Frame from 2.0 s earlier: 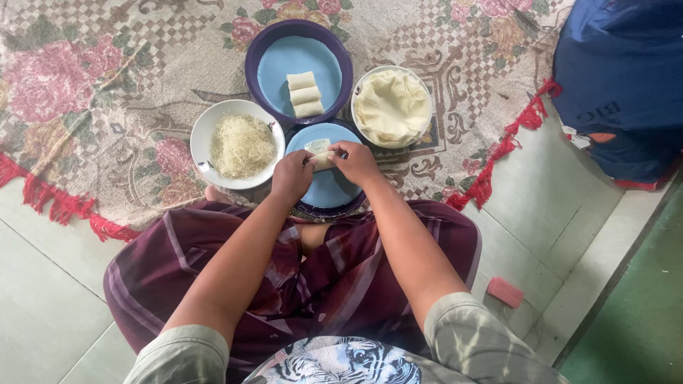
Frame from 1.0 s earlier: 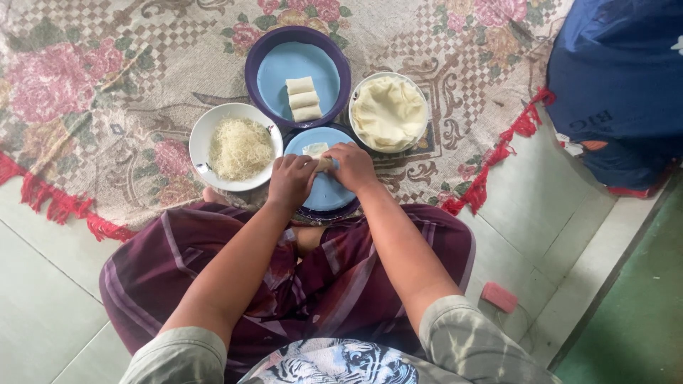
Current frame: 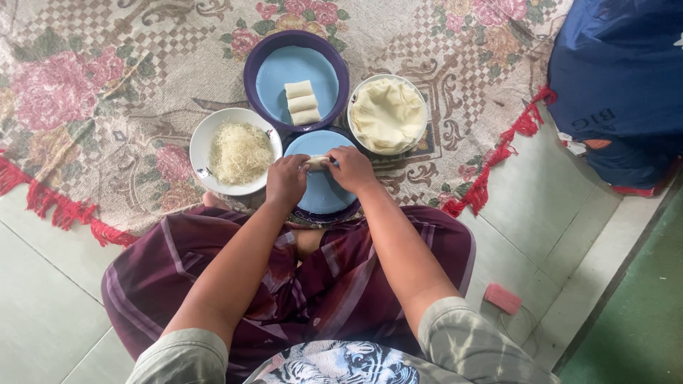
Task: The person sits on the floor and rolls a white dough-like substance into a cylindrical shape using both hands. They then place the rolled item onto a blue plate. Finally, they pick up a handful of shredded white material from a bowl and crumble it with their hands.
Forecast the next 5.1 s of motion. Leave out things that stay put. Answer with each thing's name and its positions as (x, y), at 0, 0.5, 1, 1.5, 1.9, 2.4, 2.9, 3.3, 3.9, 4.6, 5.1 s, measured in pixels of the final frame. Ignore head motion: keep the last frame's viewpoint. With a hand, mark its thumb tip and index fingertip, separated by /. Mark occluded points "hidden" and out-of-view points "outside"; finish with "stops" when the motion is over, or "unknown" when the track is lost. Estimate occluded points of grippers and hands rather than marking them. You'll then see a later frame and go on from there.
white spring roll: (317, 162) (317, 165) (319, 166) (319, 165) (318, 157) (308, 172) (314, 246) (313, 272) (315, 251) (316, 257) (269, 239)
left hand: (308, 166)/(309, 158) (303, 163)/(308, 158) (307, 172)/(313, 163) (311, 177)/(312, 159) (312, 160)/(311, 148) (314, 185)/(308, 165) (313, 264)/(301, 234) (313, 297)/(302, 257) (321, 267)/(309, 235) (318, 262)/(307, 227) (274, 241)/(274, 204)
right hand: (324, 161)/(327, 159) (327, 163)/(331, 163) (325, 162)/(325, 161) (323, 173)/(325, 161) (320, 165)/(319, 150) (316, 180)/(313, 159) (319, 251)/(318, 230) (312, 281)/(313, 249) (327, 266)/(338, 231) (339, 285)/(340, 252) (286, 287)/(298, 252)

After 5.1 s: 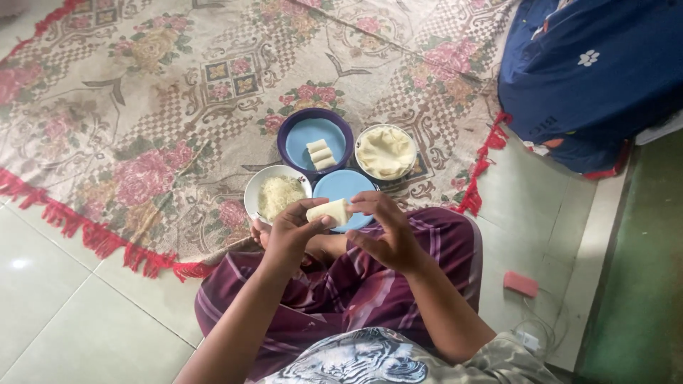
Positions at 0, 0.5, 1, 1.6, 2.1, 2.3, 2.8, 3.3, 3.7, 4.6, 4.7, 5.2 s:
white spring roll: (328, 213) (315, 221) (320, 232) (341, 225) (348, 215) (346, 210) (348, 207) (348, 211) (345, 213) (340, 220) (341, 222) (339, 227)
left hand: (329, 218)/(324, 200) (319, 231)/(314, 213) (323, 236)/(315, 219) (341, 235)/(328, 214) (343, 223)/(333, 202) (344, 222)/(332, 199) (328, 233)/(318, 208) (334, 236)/(327, 212) (330, 228)/(325, 212) (332, 230)/(320, 221) (336, 232)/(314, 208) (339, 234)/(327, 218)
right hand: (345, 232)/(349, 210) (329, 226)/(329, 215) (336, 244)/(337, 210) (341, 241)/(338, 208) (342, 230)/(340, 203) (343, 220)/(342, 198) (346, 216)/(347, 194) (346, 218)/(346, 196) (341, 221)/(340, 199) (336, 231)/(334, 209) (336, 234)/(334, 211) (336, 241)/(336, 215)

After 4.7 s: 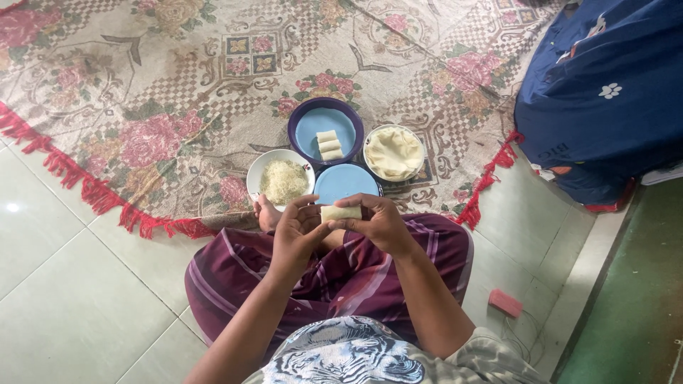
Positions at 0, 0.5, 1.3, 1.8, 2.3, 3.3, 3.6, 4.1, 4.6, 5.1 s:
white spring roll: (341, 214) (338, 219) (336, 224) (334, 224) (335, 224) (338, 224) (338, 230) (332, 232) (333, 230) (340, 234)
left hand: (335, 223)/(316, 196) (337, 226)/(328, 209) (338, 237)/(328, 214) (336, 236)/(326, 212) (338, 240)/(329, 215) (327, 222)/(338, 223) (321, 220)/(334, 223) (330, 227)/(331, 221) (333, 232)/(329, 219) (343, 237)/(335, 221)
right hand: (335, 226)/(336, 202) (334, 233)/(337, 207) (340, 235)/(340, 214) (337, 235)/(338, 213) (339, 232)/(340, 212) (340, 231)/(343, 216) (343, 234)/(341, 231) (351, 239)/(339, 242) (340, 233)/(340, 205) (349, 230)/(348, 221)

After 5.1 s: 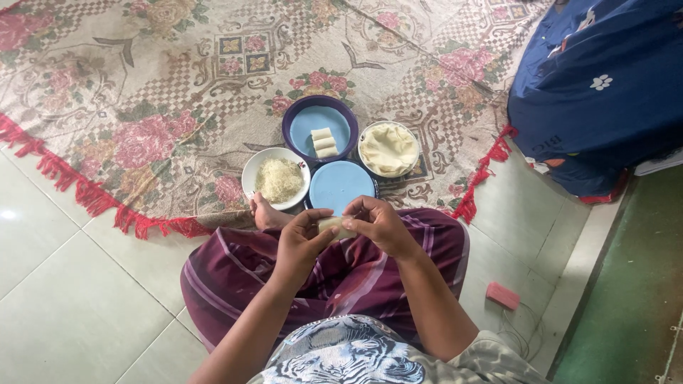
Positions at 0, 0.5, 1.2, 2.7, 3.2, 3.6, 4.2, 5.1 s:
white spring roll: (336, 227) (335, 225) (332, 219) (329, 222) (327, 223) (327, 224) (333, 229) (338, 246)
left hand: (339, 231)/(331, 215) (340, 228)/(335, 216) (330, 222)/(331, 210) (327, 227)/(327, 214) (326, 227)/(325, 214) (326, 229)/(326, 215) (332, 234)/(328, 221) (333, 248)/(328, 236)
right hand: (345, 224)/(344, 214) (338, 223)/(336, 213) (343, 216)/(345, 202) (335, 236)/(341, 225) (338, 231)/(343, 226) (338, 229)/(345, 227) (332, 233)/(335, 218) (338, 239)/(335, 242)

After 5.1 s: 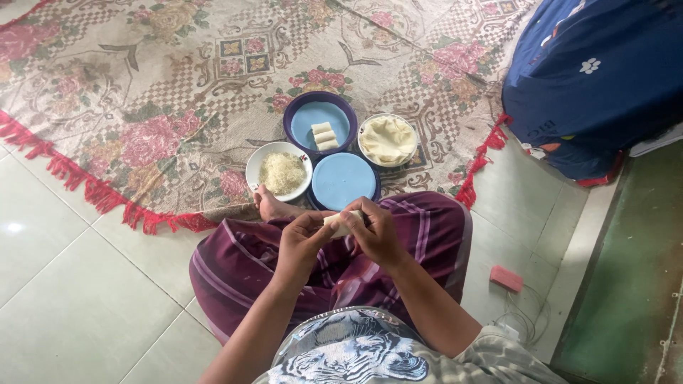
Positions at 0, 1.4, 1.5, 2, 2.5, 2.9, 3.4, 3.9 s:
white spring roll: (343, 222) (350, 222) (351, 224) (359, 209) (357, 212) stops
left hand: (338, 223)/(333, 214) (348, 233)/(341, 220) (346, 233)/(339, 219) (337, 239)/(313, 197) (358, 250)/(335, 203) (360, 250)/(344, 207) (359, 249)/(344, 214) (358, 245)/(347, 215)
right hand: (342, 214)/(339, 218) (347, 236)/(346, 204) (348, 235)/(346, 215) (361, 214)/(363, 200) (357, 218)/(358, 202) (356, 218)/(357, 203) (358, 219)/(359, 206) (356, 222)/(360, 209)

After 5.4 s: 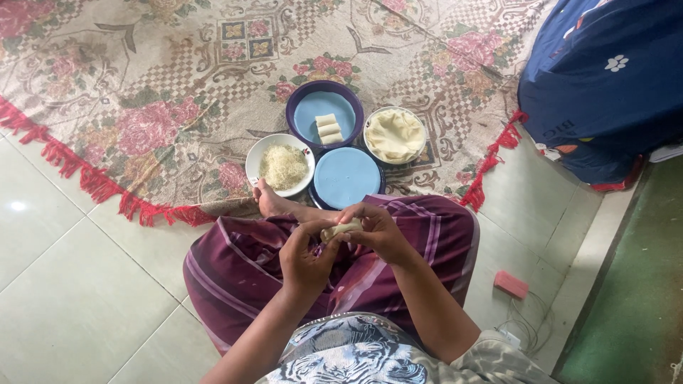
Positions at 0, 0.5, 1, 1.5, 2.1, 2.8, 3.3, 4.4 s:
white spring roll: (343, 230) (339, 229) (337, 227) (340, 219) (339, 218) (342, 220) (333, 217) (327, 213)
left hand: (344, 235)/(332, 223) (336, 226)/(329, 215) (340, 230)/(338, 218) (354, 233)/(347, 199) (357, 231)/(360, 212) (363, 239)/(364, 214) (333, 225)/(328, 206) (321, 214)/(325, 204)
right hand: (340, 238)/(344, 223) (339, 238)/(341, 225) (333, 232)/(332, 213) (334, 221)/(337, 204) (337, 230)/(333, 199) (337, 232)/(331, 205) (333, 231)/(334, 210) (331, 240)/(350, 200)

